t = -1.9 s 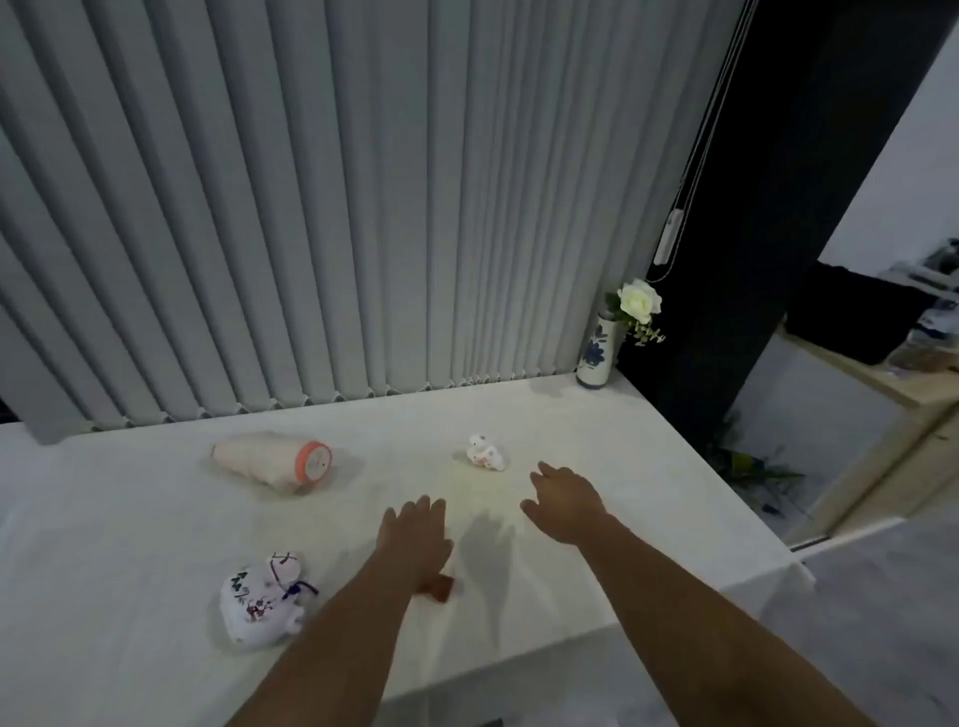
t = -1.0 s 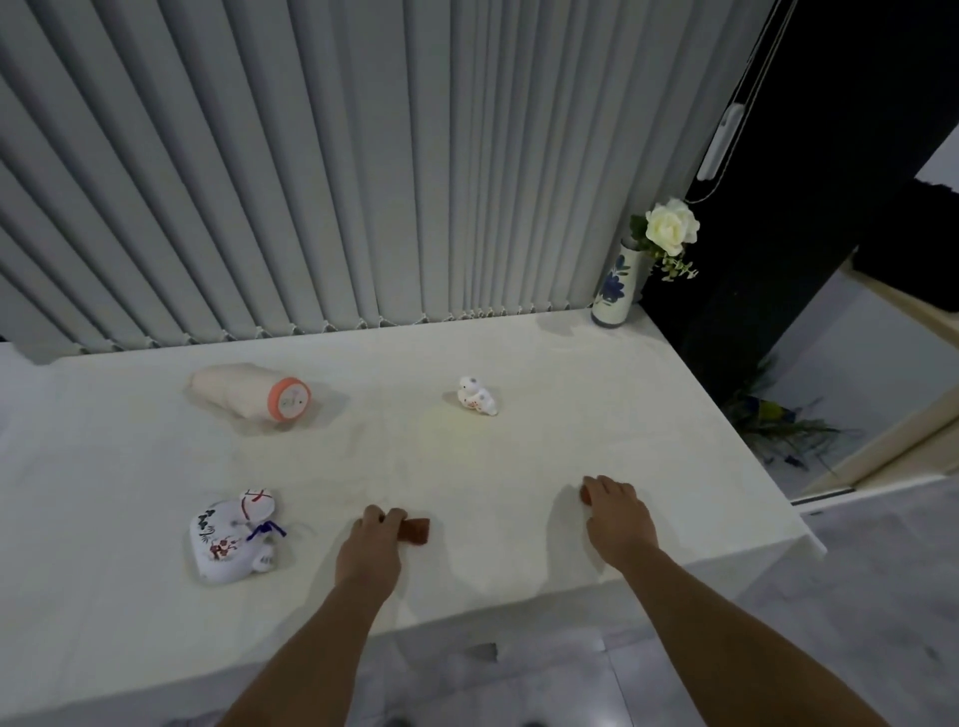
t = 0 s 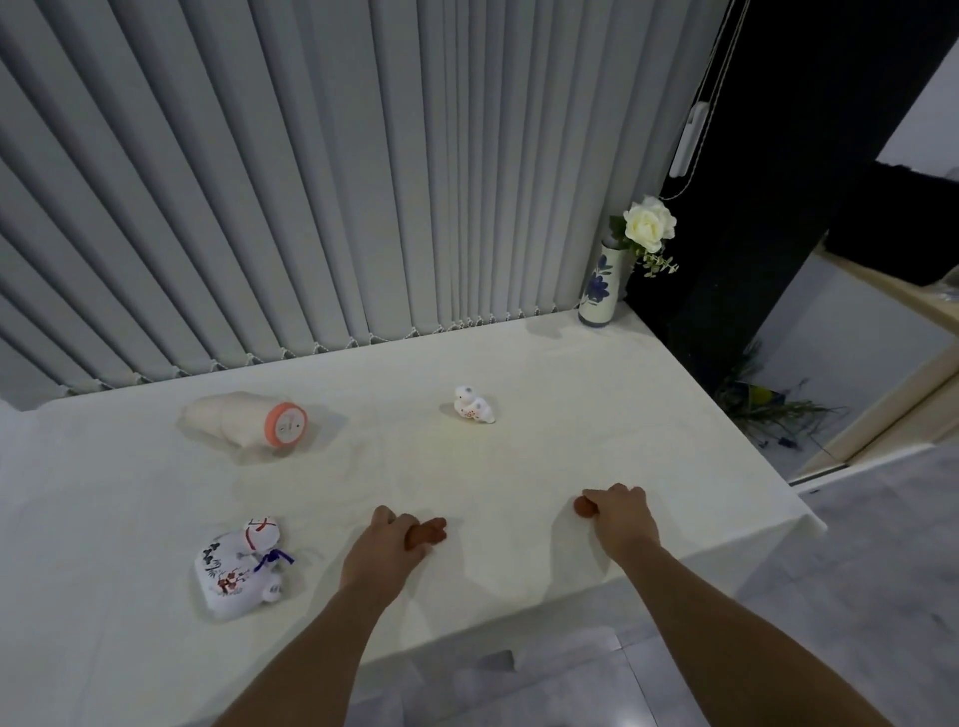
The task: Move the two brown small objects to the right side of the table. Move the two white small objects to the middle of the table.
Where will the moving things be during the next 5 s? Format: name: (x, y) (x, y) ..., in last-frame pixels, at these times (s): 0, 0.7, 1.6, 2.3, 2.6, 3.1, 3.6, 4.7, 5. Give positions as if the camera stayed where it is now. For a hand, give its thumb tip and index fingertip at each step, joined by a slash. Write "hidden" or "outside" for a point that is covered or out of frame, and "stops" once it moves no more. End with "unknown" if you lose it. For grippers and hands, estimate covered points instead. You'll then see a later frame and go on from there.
small brown figurine: (426, 532) (444, 510) (562, 441) (605, 425) stops
small brown figurine: (584, 507) (554, 501) (628, 429) (640, 416) (640, 418) (637, 431) stops
left hand: (427, 540)/(416, 530) (427, 517)/(443, 496) (548, 442)/(565, 423) (592, 422)/(613, 401) (596, 420)/(618, 397) (589, 416)/(609, 389) (506, 418)/(515, 397) (227, 545)/(213, 542) (231, 549)/(223, 542)
right hand: (607, 507)/(587, 502) (567, 502)/(571, 495) (621, 446)/(627, 438) (645, 427)/(638, 422) (647, 428)/(637, 422) (646, 437)/(648, 411) (594, 414)/(588, 388) (228, 565)/(258, 575) (224, 583)/(233, 579)

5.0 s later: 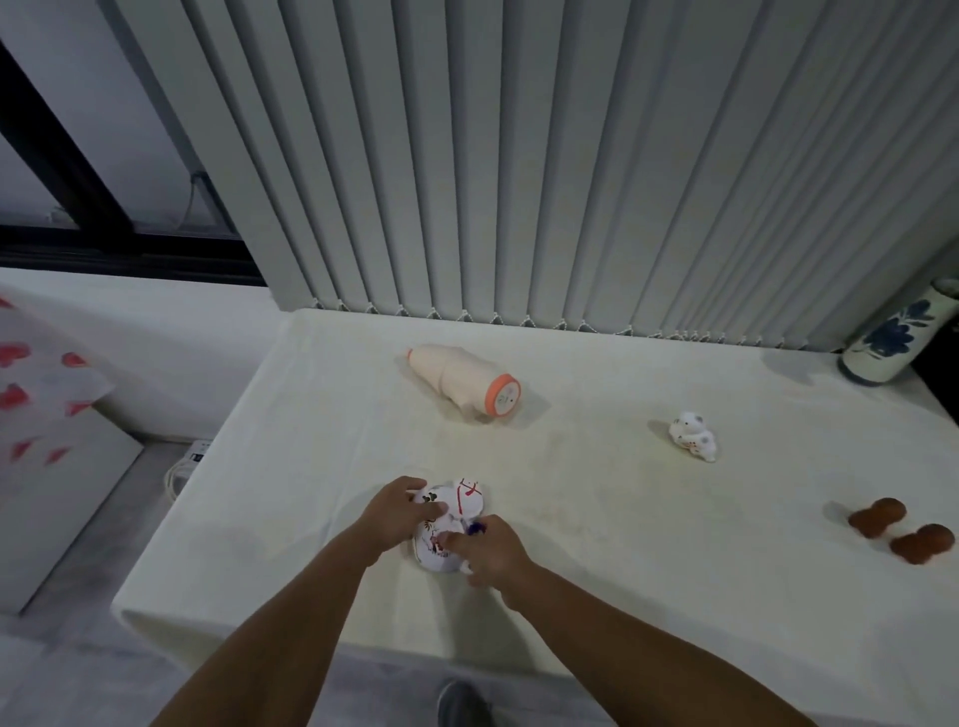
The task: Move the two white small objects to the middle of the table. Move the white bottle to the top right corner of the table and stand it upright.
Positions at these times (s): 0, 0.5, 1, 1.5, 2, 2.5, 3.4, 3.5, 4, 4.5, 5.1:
white lucky cat figurine with purple ribbon: (447, 525) (545, 473) (710, 483) (787, 479) (795, 454) (800, 464) stops
tiny white spotted cat figurine: (694, 436) (694, 436) (694, 436) (704, 441) (711, 437) (743, 442) (732, 433) stops
left hand: (447, 507)/(430, 492) (532, 460)/(517, 443) (676, 458)/(668, 450) (702, 445)/(711, 418) (704, 423)/(718, 414) (732, 426)/(750, 420) (692, 401)/(703, 385) (668, 389)/(675, 372) (448, 368)/(443, 349) (422, 384)/(409, 335) (439, 380)/(431, 328)
right hand: (438, 538)/(446, 538) (533, 473)/(531, 466) (686, 487)/(689, 480) (766, 497)/(794, 483) (803, 477)/(806, 451) (828, 493)/(822, 463) (795, 448)/(799, 403) (760, 428)/(766, 386) (543, 377)/(550, 353) (442, 379)/(459, 345) (461, 409)/(474, 354)

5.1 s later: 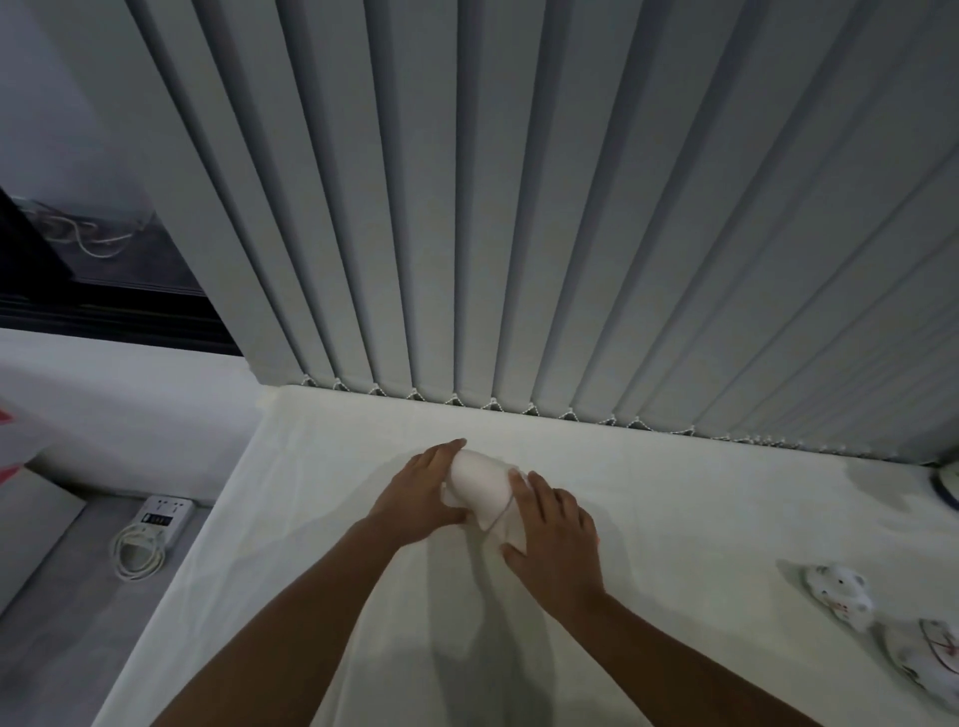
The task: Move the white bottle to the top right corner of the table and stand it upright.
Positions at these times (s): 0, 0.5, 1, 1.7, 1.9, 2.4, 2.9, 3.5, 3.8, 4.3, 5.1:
white bottle-shaped doll with orange base: (491, 496) (519, 504) (552, 501) (609, 516) (613, 520) (638, 512) (728, 510) (802, 504) (804, 505) (799, 487) outside
left hand: (473, 516)/(460, 438) (509, 523)/(492, 460) (545, 519)/(533, 458) (597, 537)/(605, 480) (598, 539)/(606, 486) (635, 549)/(624, 483) (731, 551)/(704, 478) (816, 537)/(778, 475) (802, 537)/(777, 477) (800, 551)/(771, 459) outside/(954, 444)
right hand: (502, 560)/(519, 482) (510, 560)/(549, 492) (530, 548)/(575, 489) (600, 552)/(626, 488) (606, 554)/(634, 490) (667, 527)/(660, 493) (756, 563)/(755, 507) (834, 534)/(814, 484) (829, 531)/(821, 491) (809, 517)/(809, 477) outside

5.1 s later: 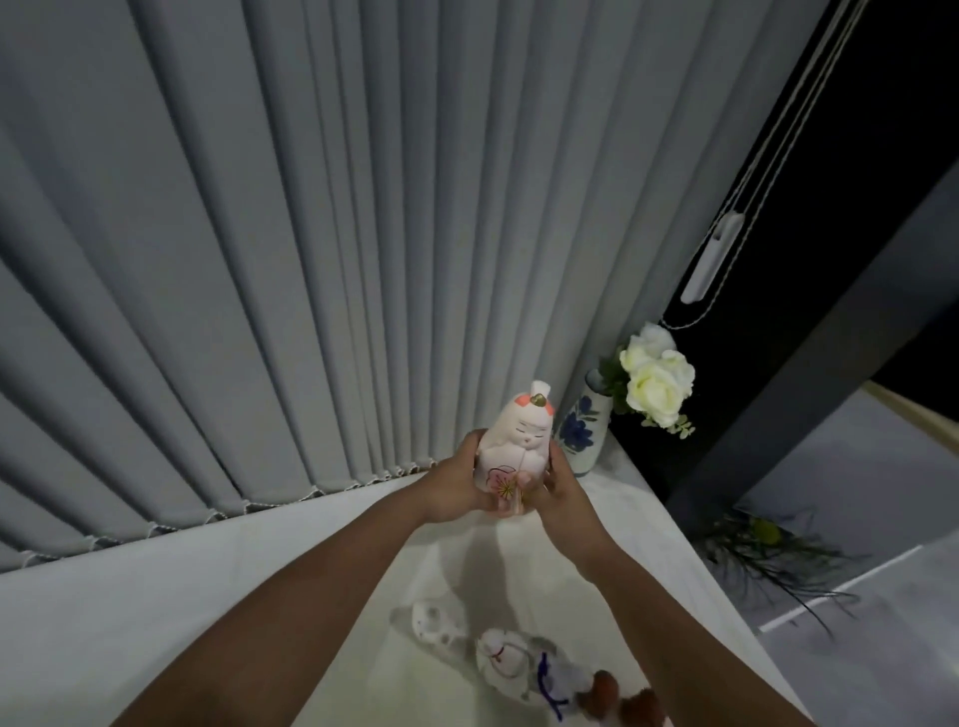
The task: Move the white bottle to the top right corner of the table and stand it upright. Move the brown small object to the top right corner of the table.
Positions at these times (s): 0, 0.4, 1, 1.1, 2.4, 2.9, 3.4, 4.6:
small brown figurine: (599, 694) (599, 694) (599, 694) (599, 694) (599, 694) (599, 694) hidden (612, 516)
small brown figurine: (641, 709) (641, 709) (641, 709) (641, 709) (641, 709) (641, 709) (644, 702) (632, 502)
white bottle-shaped doll with orange base: (514, 448) (533, 424) stops
left hand: (513, 505)/(496, 435) (539, 472)/(516, 415) (527, 473)/(518, 420) (531, 469)/(522, 417) (528, 506)/(515, 464) (599, 682)/(587, 599) (605, 706)/(618, 664) (622, 524)/(611, 516)
right hand: (516, 472)/(530, 429) (546, 450)/(548, 414) (546, 451)/(556, 415) (544, 452)/(557, 413) (565, 513)/(567, 480) (644, 647)/(630, 605) (642, 715)/(643, 667) (643, 504)/(636, 500)

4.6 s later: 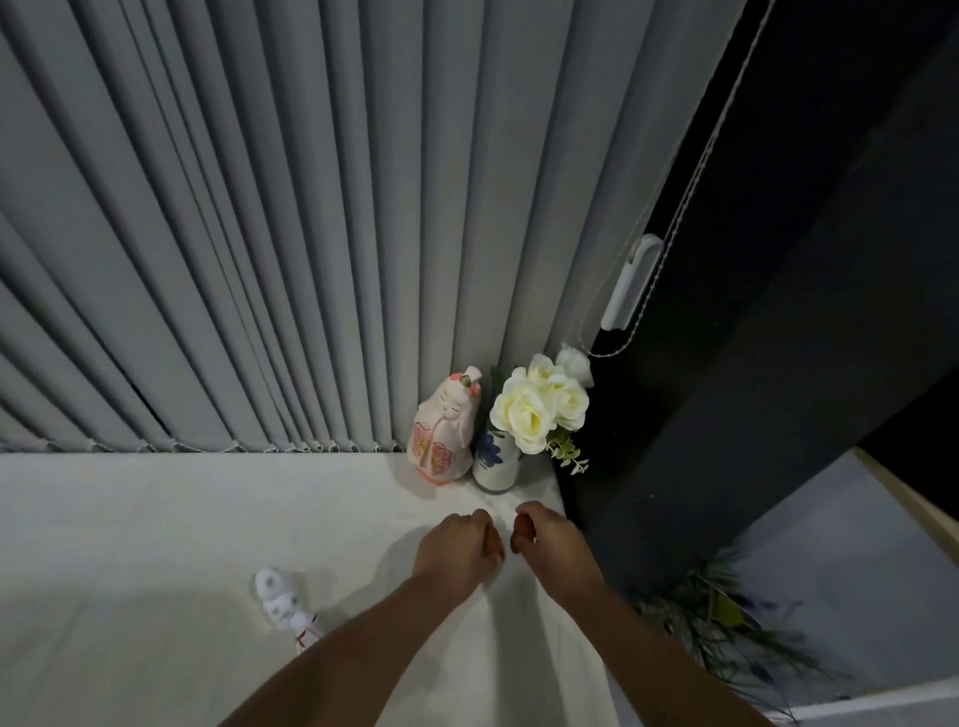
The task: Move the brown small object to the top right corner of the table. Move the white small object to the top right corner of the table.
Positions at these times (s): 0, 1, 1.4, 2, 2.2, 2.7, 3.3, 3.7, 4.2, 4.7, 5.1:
small brown figurine: (493, 541) (511, 533) stops
white lucky cat figurine with purple ribbon: (309, 636) (309, 636) (309, 636) (309, 636) (309, 636) (309, 636) (295, 646) (360, 569) (421, 511) stops
tiny white spotted cat figurine: (277, 597) (277, 597) (277, 597) (277, 597) (277, 597) (277, 597) (271, 607) (311, 551) (380, 483) stops
left hand: (493, 551)/(487, 540) (507, 543)/(508, 523) (505, 550)/(507, 527) (469, 529)/(468, 488) (414, 526)/(412, 489) (245, 585)/(281, 547) (256, 605)/(269, 577) (301, 544)/(305, 522) (374, 476)/(378, 460) (375, 483)/(382, 467) (377, 487)/(382, 469)
right hand: (526, 536)/(521, 531) (541, 536)/(532, 531) (538, 541)/(531, 530) (528, 530)/(522, 501) (499, 547)/(491, 507) (293, 664)/(340, 596) (308, 649)/(288, 653) (368, 569)/(357, 555) (431, 506)/(421, 478) stops

